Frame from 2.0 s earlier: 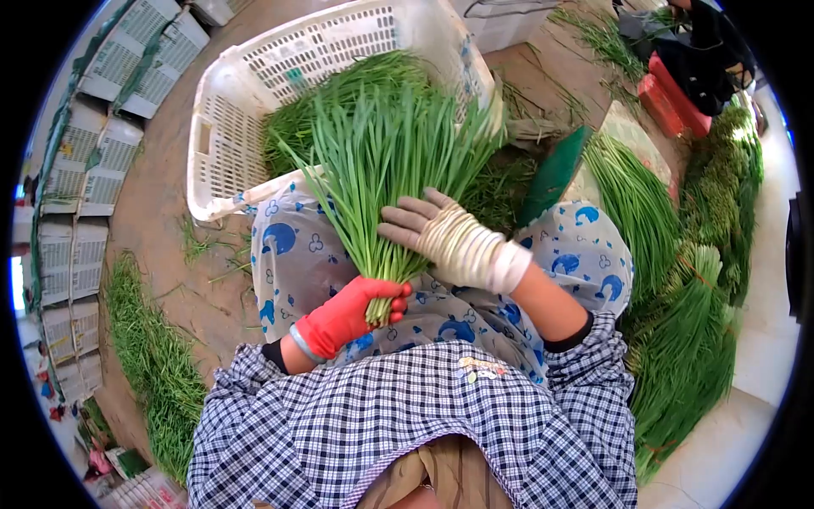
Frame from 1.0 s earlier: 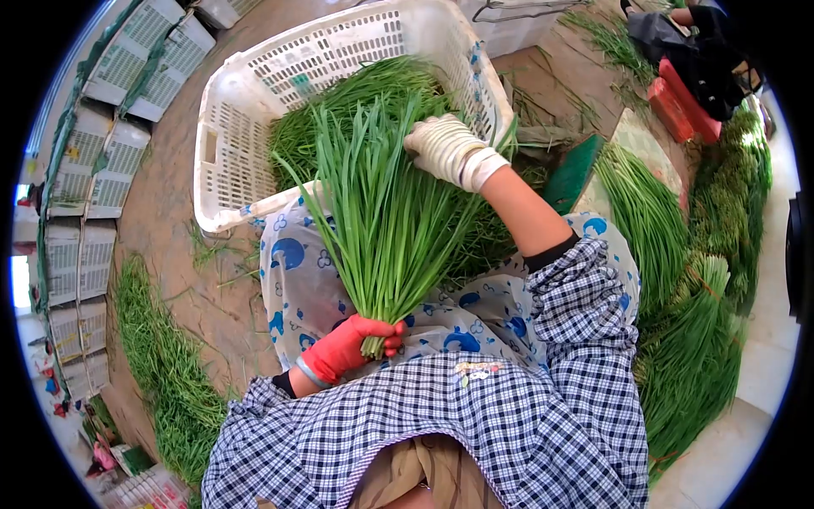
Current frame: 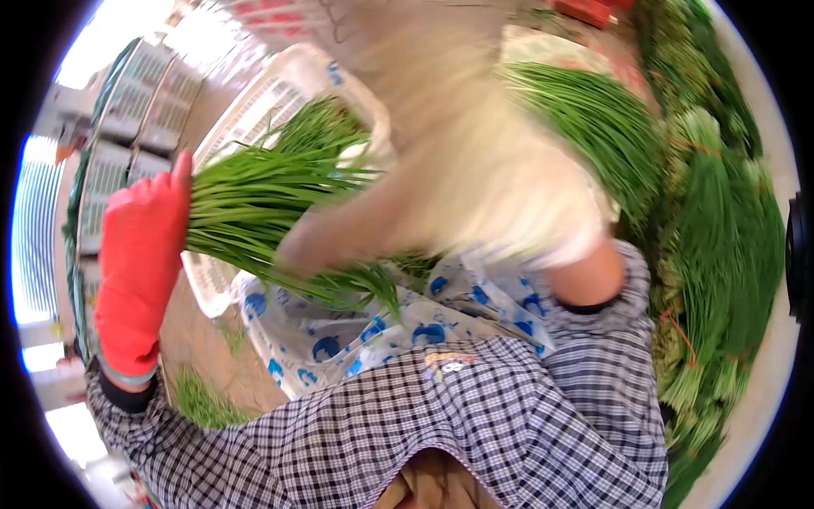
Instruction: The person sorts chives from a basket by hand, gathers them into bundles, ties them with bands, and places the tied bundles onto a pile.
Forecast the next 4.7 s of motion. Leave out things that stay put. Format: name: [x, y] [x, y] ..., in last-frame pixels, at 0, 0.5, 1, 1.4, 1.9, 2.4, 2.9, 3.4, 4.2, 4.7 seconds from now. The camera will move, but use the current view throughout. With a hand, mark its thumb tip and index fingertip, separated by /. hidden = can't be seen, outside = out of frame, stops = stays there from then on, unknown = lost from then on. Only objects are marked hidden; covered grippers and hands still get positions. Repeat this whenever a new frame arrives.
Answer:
bundle of green chives: [273, 210] outside [570, 83] [568, 79] [574, 80] [584, 92] [585, 92] [591, 96] [586, 99] [583, 95]
red tie band: hidden hidden [575, 183] [575, 183] [575, 183] [575, 183] [575, 183] [581, 178] [589, 171] [565, 168]

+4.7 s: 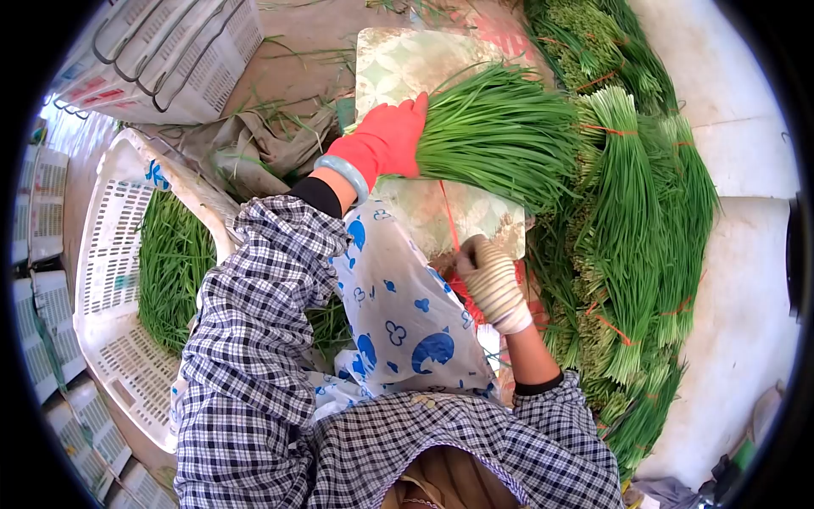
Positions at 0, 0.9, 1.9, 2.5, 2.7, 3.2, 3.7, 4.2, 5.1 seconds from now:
bundle of green chives: [464, 134] [467, 142] [470, 156] [458, 152] [457, 152] [455, 152] [458, 151] [466, 151] [485, 140]
red tie band: [450, 219] [446, 149] [430, 159] [433, 162] [433, 162] [435, 163] [437, 161] [436, 159] [454, 165]
left hand: [414, 165]/[425, 90] [424, 172]/[420, 105] [409, 112]/[402, 109] [416, 97]/[415, 108] [416, 95]/[418, 102] [406, 100]/[415, 92] [413, 103]/[414, 82] [433, 130]/[439, 77] [439, 140]/[434, 138]
right hand: [457, 253]/[457, 253] [434, 109]/[441, 106] [435, 115]/[441, 119] [426, 120]/[430, 121] [425, 115]/[430, 119] [425, 115]/[432, 118] [419, 116]/[428, 116] [428, 118]/[424, 121] [492, 154]/[456, 141]

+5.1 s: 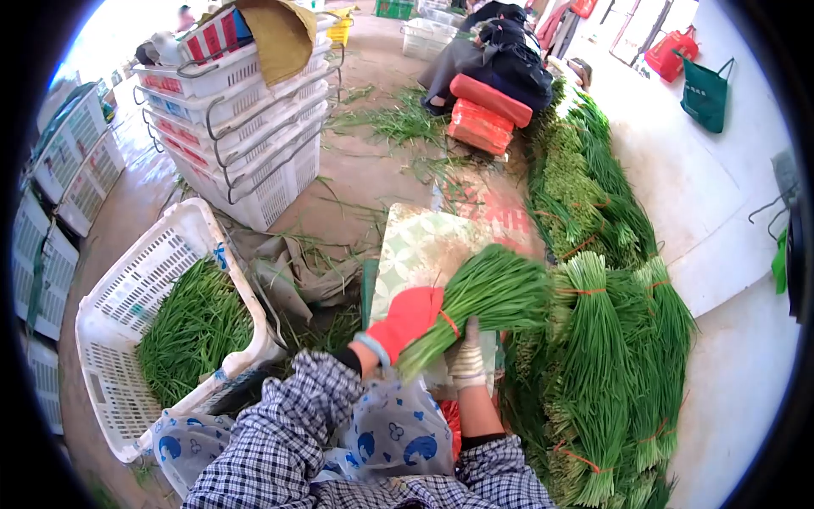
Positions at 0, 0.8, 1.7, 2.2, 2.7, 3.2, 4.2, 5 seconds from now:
bundle of green chives: [473, 305] [515, 272] [471, 338] stops
red tie band: [449, 322] [406, 289] [429, 326] [441, 346] [435, 352] [445, 346] [443, 345] [449, 340]
left hand: [441, 303]/[437, 301] [432, 293]/[436, 274] [450, 305]/[459, 285] [430, 355]/[451, 305] [436, 348]/[445, 298] [424, 324]/[441, 304] [434, 324]/[434, 321] [412, 338]/[425, 289]
right hand: [476, 315]/[453, 305] [441, 332]/[452, 312] [439, 322]/[441, 303] [443, 309]/[440, 310] [416, 374]/[412, 371] [474, 358]/[471, 353] [453, 373]/[456, 361] [473, 335]/[474, 335]

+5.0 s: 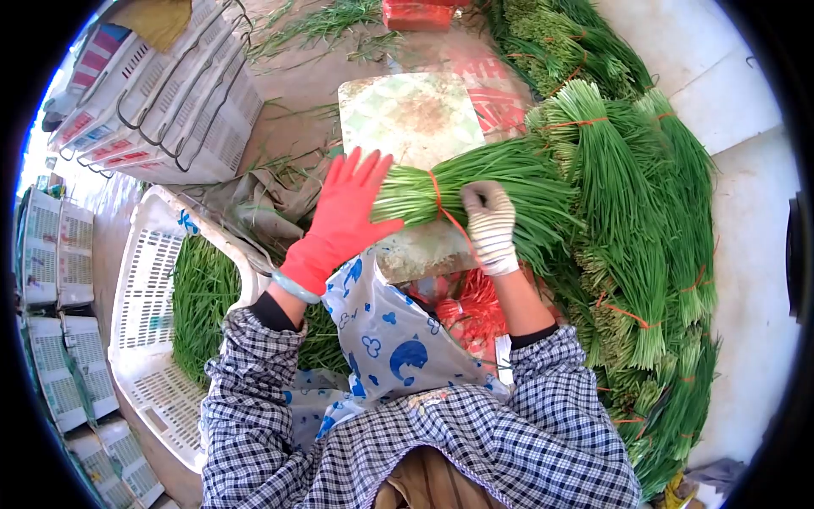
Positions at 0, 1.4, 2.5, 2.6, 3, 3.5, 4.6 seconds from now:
bundle of green chives: [471, 191] [465, 188] [477, 201] [511, 213] [703, 168] [638, 160] [627, 182]
red tie band: [440, 204] [435, 198] [438, 207] [463, 212] [685, 152] [619, 116] hidden
right hand: [465, 190]/[466, 189] [444, 205]/[448, 192] [474, 232]/[470, 171] [497, 239]/[500, 177] [694, 194]/[725, 155] [630, 168]/[634, 154] [516, 284]/[519, 283]

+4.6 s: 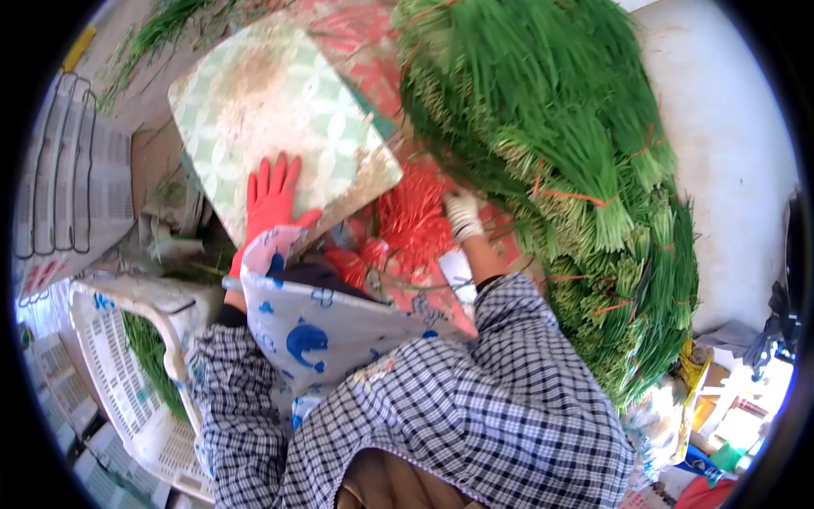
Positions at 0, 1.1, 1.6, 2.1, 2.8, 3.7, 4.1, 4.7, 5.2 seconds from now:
red tie band: hidden [305, 127] [292, 112] hidden hidden hidden hidden hidden hidden
bunch of loose chives: hidden hidden hidden hidden [167, 387] [134, 377] [154, 423] [151, 427] [90, 413]
left hand: [314, 213]/[296, 157] [286, 213]/[274, 174] [137, 430]/[115, 415] [161, 447]/[152, 448] [144, 429]/[127, 430] [167, 425]/[168, 428] [151, 437]/[142, 442] [158, 418]/[132, 432] [172, 421]/[157, 431]
right hand: [439, 197]/[443, 193] [272, 103]/[286, 101] [269, 106]/[287, 77] [115, 321]/[81, 311] [183, 398]/[152, 396] [147, 372]/[147, 374] [161, 398]/[147, 395] [165, 433]/[123, 422] unknown

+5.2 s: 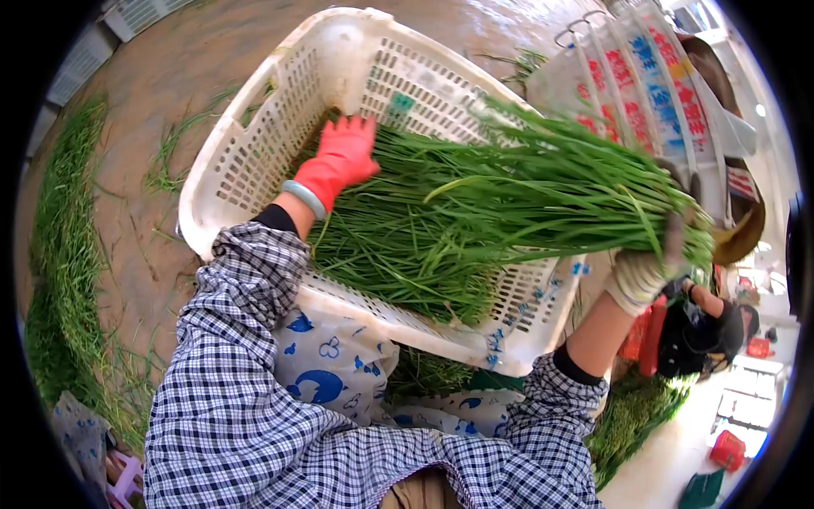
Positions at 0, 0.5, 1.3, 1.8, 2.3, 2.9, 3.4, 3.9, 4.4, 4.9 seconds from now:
bunch of loose chives: [579, 191] [573, 244] [495, 236] [551, 245] [630, 474] [422, 463] [402, 445] [409, 465] [374, 462] [378, 461]
few chive stalks: hidden hidden hidden hidden hidden hidden [575, 438] [566, 423] [516, 461] [499, 473]
left hand: [373, 166]/[369, 115] [545, 299]/[574, 179] [515, 186]/[526, 211] [570, 218]/[572, 208] outside/[653, 448] outside/[385, 483] [351, 497]/[366, 459] [330, 486]/[372, 465] [300, 464]/[354, 457] [306, 461]/[352, 454]
right hand: [670, 212]/[682, 175] [609, 188]/[629, 161] [540, 198]/[532, 211] [588, 243]/[596, 213] [635, 481]/[653, 443] [614, 469]/[614, 454] [600, 443]/[600, 432] [551, 424]/[555, 414] [535, 448]/[522, 445] [524, 479]/[504, 472]

